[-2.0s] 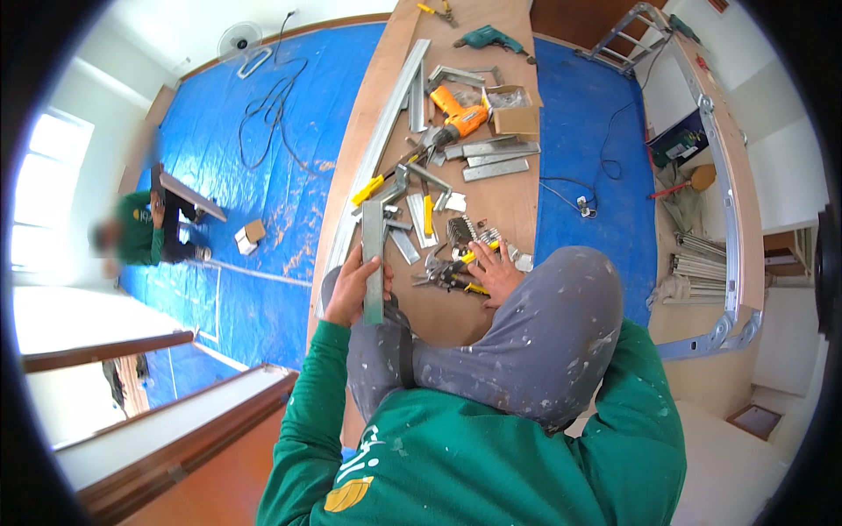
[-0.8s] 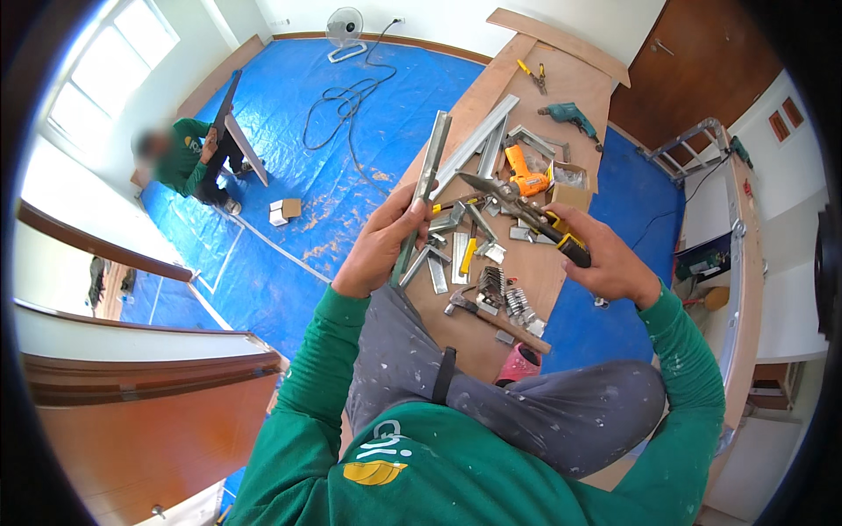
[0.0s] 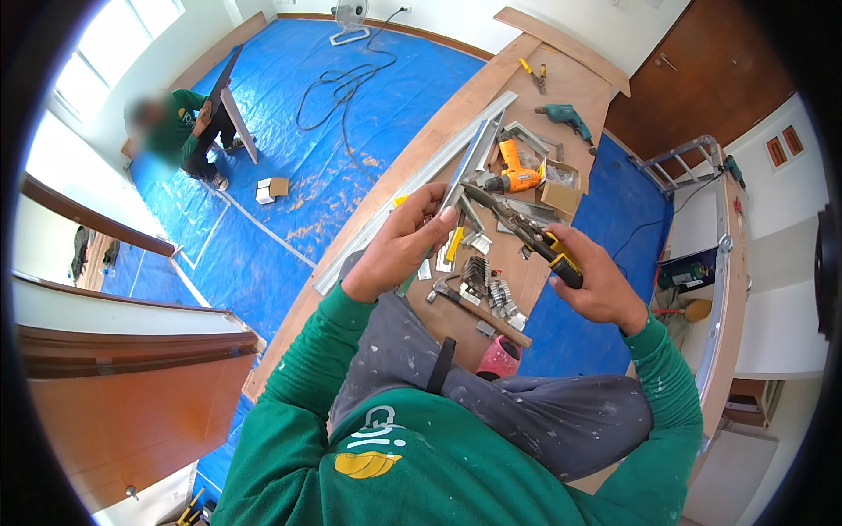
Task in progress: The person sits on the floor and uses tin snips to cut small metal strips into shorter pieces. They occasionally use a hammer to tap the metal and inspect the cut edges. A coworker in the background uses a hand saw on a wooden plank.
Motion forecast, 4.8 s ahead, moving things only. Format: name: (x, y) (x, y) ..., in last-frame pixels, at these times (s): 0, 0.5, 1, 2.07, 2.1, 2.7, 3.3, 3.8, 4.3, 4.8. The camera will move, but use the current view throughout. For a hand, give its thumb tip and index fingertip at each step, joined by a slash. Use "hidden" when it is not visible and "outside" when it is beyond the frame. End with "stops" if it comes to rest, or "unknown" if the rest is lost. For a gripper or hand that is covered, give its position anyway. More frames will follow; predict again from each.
short galvanized metal strip: (457, 184) (451, 188) (449, 188) (425, 189) (425, 189) (432, 179) (405, 176) (391, 208) (399, 236) (424, 231)
yellow and black tin snips: (526, 229) (517, 233) (507, 236) (485, 229) (485, 230) (483, 215) (485, 217) (497, 282) (485, 311) (485, 311)
left hand: (453, 208)/(461, 196) (454, 211)/(442, 187) (450, 209)/(431, 184) (427, 217)/(412, 185) (427, 217)/(411, 185) (435, 202)/(415, 177) (408, 192)/(413, 177) (369, 197)/(408, 191) (386, 227)/(414, 228) (417, 229)/(433, 228)
right hand: (558, 281)/(548, 228) (548, 281)/(547, 229) (534, 281)/(543, 231) (535, 286)/(533, 227) (535, 285)/(533, 227) (527, 273)/(529, 218) (516, 277)/(520, 218) (504, 308)/(511, 268) (469, 329)/(480, 297) (515, 248)/(528, 211)

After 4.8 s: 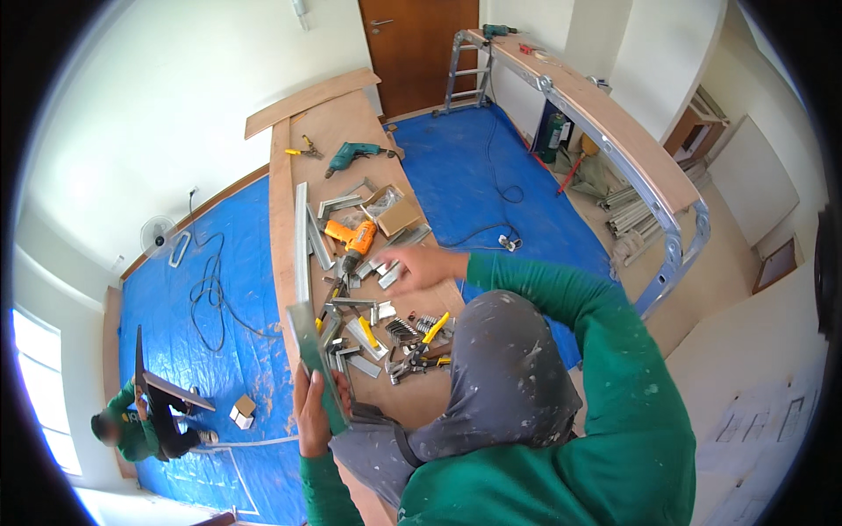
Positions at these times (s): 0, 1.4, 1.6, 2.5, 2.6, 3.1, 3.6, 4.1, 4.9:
short galvanized metal strip: (317, 367) (335, 271) (333, 263) (349, 316) (352, 326) (380, 337) hidden hidden (319, 339)
left hand: (310, 372)/(322, 357) (341, 285)/(339, 303) (339, 273)/(339, 291) (352, 295)/(370, 305) (360, 304)/(376, 313) (387, 337)/(395, 349) (387, 353)/(397, 356) (383, 367)/(389, 352) (305, 320)/(326, 320)
right hand: (389, 302)/(373, 268) (343, 267)/(344, 245) (341, 255)/(342, 234) (283, 202)/(277, 279) (282, 213)/(284, 301) (285, 302)/(319, 343) (300, 353)/(314, 363) (309, 374)/(310, 370) (288, 264)/(277, 269)

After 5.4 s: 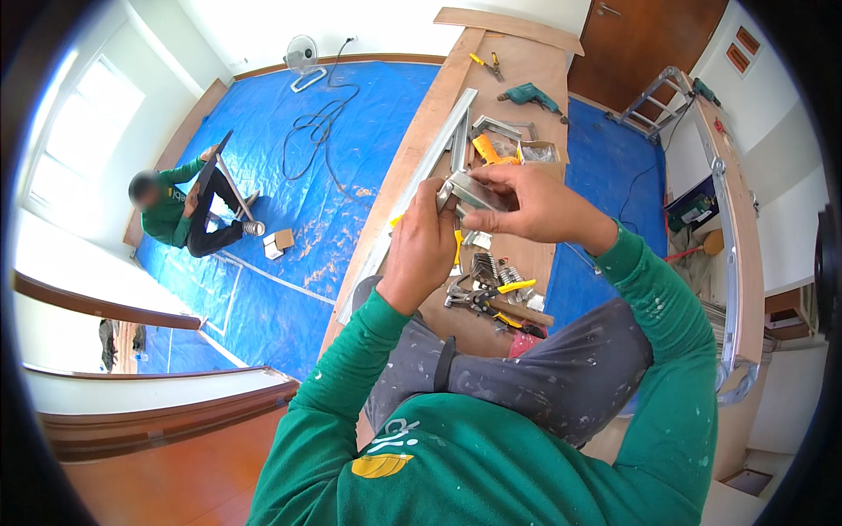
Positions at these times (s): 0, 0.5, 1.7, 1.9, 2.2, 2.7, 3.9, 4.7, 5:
short galvanized metal strip: (463, 191) (456, 200) (421, 231) (420, 235) (425, 245) (429, 249) (404, 264) (391, 274) (367, 281)
yellow and black tin snips: (493, 300) (493, 300) (493, 300) (493, 300) (493, 300) (493, 300) (493, 300) (504, 263) (535, 238)
left hand: (447, 205)/(443, 186) (449, 221)/(440, 189) (450, 257)/(433, 244) (450, 260)/(435, 251) (443, 259)/(443, 259) (445, 264)/(445, 258) (420, 269)/(416, 279) (401, 274)/(404, 289) (368, 275)/(377, 288)
right hand: (468, 215)/(467, 185) (462, 222)/(462, 172) (479, 232)/(466, 183) (476, 239)/(461, 188) (490, 245)/(470, 195) (509, 253)/(490, 212) (509, 324)/(508, 314) (507, 293)/(509, 280) (531, 259)/(536, 255)

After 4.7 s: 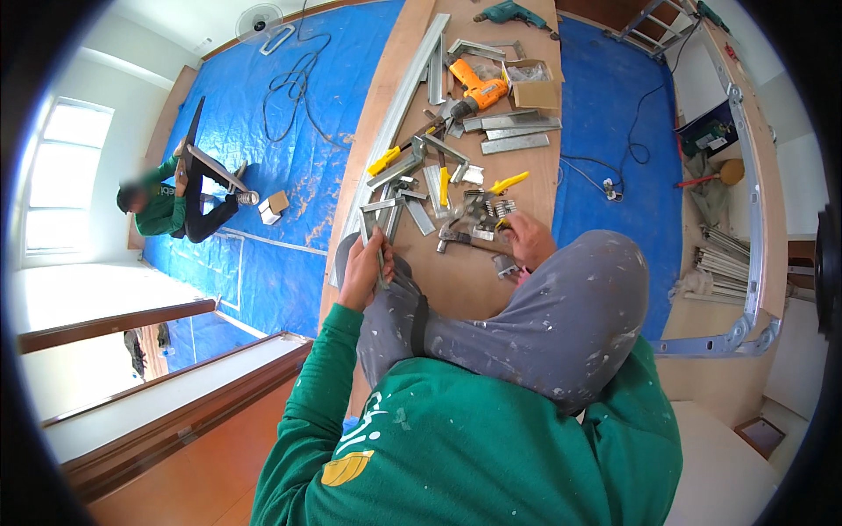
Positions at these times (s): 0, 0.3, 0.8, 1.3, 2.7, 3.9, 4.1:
short galvanized metal strip: (368, 229) (345, 240) (296, 327) (314, 335) (311, 335) (309, 327) (309, 325)
yellow and black tin snips: (491, 204) (532, 169) (526, 176) stops
left hand: (379, 227)/(385, 243) (345, 234)/(358, 245) (301, 325)/(302, 332) (315, 342)/(308, 340) (315, 337)/(314, 340) (312, 329)/(310, 331) (313, 327)/(312, 331)
right hand: (506, 231)/(507, 217) (532, 191)/(537, 185) (539, 199)/(541, 191) (542, 203)/(541, 188) (578, 260)/(582, 254) (571, 344)/(579, 351) (560, 355)/(558, 367)

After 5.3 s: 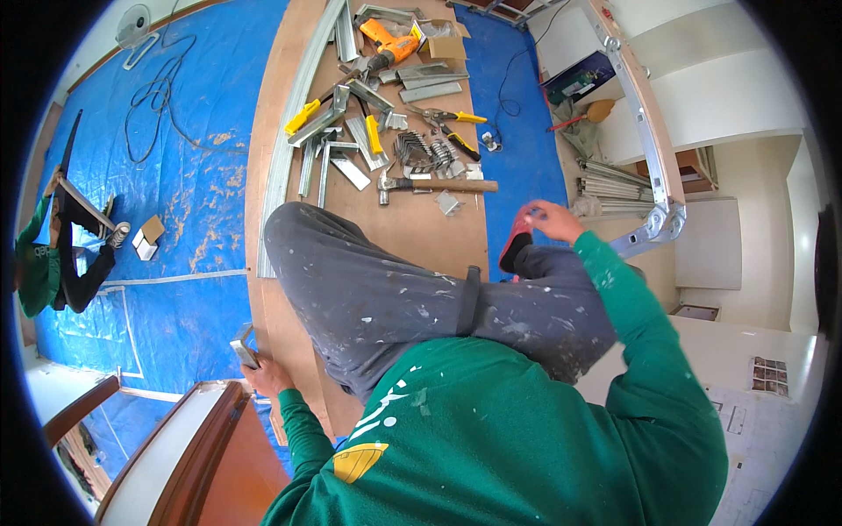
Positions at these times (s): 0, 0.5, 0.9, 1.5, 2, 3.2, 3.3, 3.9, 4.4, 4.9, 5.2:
short galvanized metal strip: (245, 350) (239, 349) (210, 344) (299, 243) (358, 219) (419, 190) (425, 184) (420, 178) (424, 176) (419, 197) (423, 199)
claw hammer with wooden handle: (432, 184) (432, 184) (432, 184) (432, 184) (423, 185) (569, 242) (566, 253) (555, 230) (517, 219) (526, 221) (603, 223)
left hand: (250, 351)/(250, 360) (245, 348)/(245, 358) (213, 346)/(220, 353) (313, 248)/(307, 232) (382, 219)/(373, 220) (431, 204)/(418, 202) (436, 198)/(423, 195) (431, 196)/(416, 192) (428, 199)/(414, 196) (424, 207)/(412, 205) (441, 221)/(429, 214)
right hand: (524, 224)/(528, 210) (468, 265)/(465, 265) (457, 261)/(455, 255) (436, 194)/(436, 181) (442, 197)/(448, 187) (534, 255)/(534, 245) (532, 255)/(531, 246) (527, 245)/(529, 233) (510, 246)/(512, 235) (512, 236)/(513, 230) (571, 242)/(563, 234)

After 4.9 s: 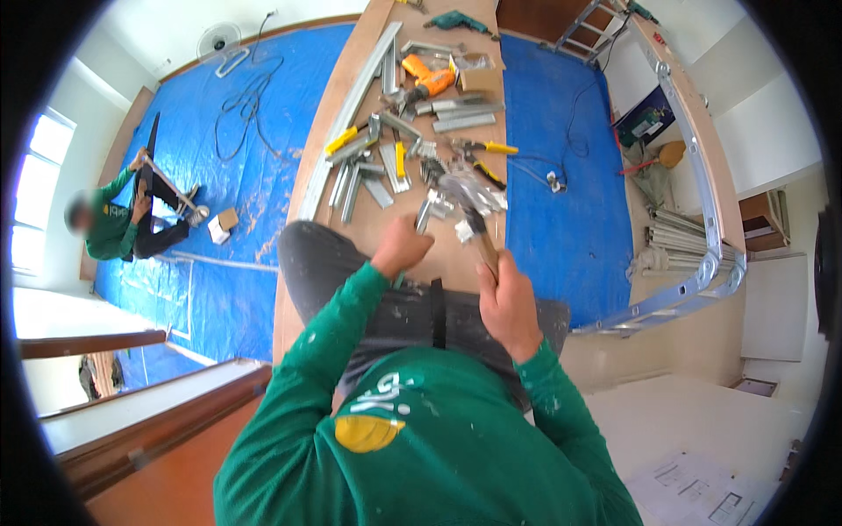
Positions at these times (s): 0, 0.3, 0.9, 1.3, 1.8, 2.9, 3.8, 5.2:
short galvanized metal strip: (422, 217) (405, 214) (434, 242) (447, 265) (457, 252) (492, 245) (469, 218) (449, 194)
claw hammer with wooden handle: (483, 237) (549, 235) (531, 248) (526, 253) (504, 277) (530, 273) (506, 259) (470, 217)
left hand: (424, 226)/(417, 224) (423, 236)/(409, 228) (428, 242)/(421, 235) (454, 249)/(441, 231) (464, 232)/(446, 219) (508, 265)/(502, 249) (486, 217)/(482, 217) (455, 209)/(451, 211)
right hand: (483, 255)/(492, 252) (531, 261)/(532, 255) (508, 279)/(508, 276) (474, 284)/(497, 268) (466, 284)/(487, 263) (488, 278)/(509, 268) (476, 265)/(490, 263) (482, 241)/(496, 248)

